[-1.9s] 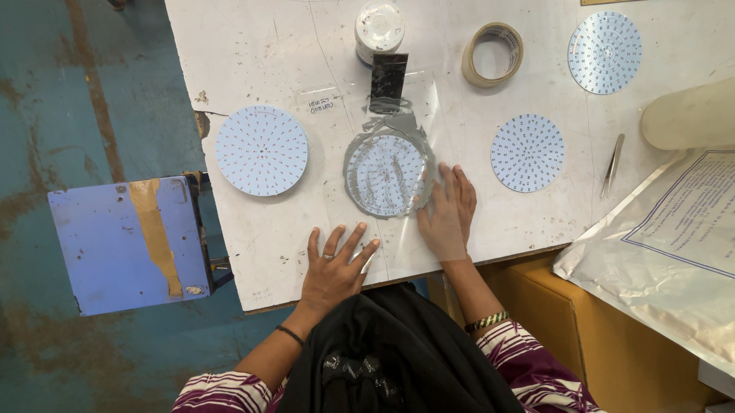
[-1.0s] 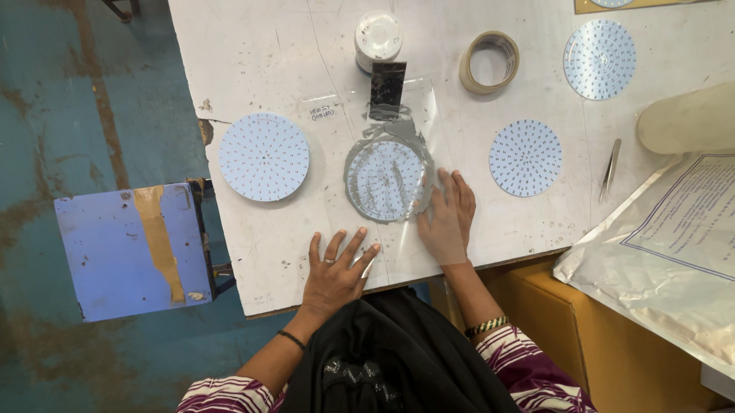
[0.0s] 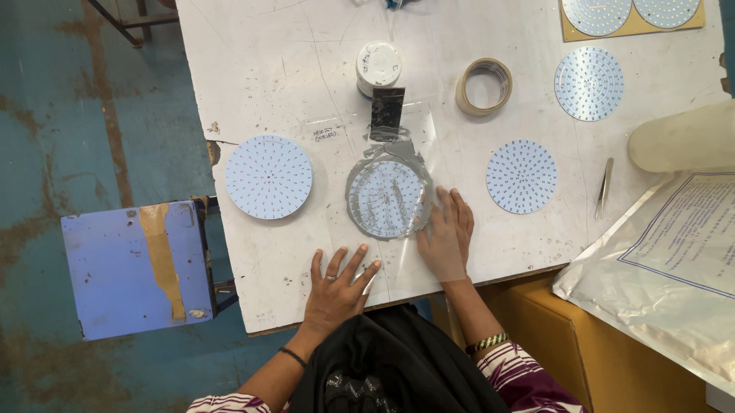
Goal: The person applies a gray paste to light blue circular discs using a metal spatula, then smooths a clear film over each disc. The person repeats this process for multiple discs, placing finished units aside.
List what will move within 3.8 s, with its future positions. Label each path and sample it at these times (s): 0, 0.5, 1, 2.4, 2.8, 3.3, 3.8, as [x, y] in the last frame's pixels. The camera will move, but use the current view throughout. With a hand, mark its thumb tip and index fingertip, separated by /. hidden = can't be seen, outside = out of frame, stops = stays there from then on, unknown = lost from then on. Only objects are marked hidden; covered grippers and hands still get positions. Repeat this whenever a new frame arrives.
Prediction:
dark metal spatula: [387, 114] [387, 114] [387, 114] [387, 114] [387, 114] [387, 114] [401, 130]
left hand: [367, 290]/[377, 263] [368, 290]/[377, 264] [368, 290]/[378, 265] [371, 287]/[381, 263] [376, 282]/[384, 260] [387, 278]/[395, 256] [396, 271]/[408, 249]
right hand: [424, 229]/[431, 203] [424, 228]/[431, 203] [424, 229]/[430, 200] [437, 221]/[439, 199] [488, 208]/[493, 191] [461, 115]/[462, 84] [425, 122]/[433, 82]

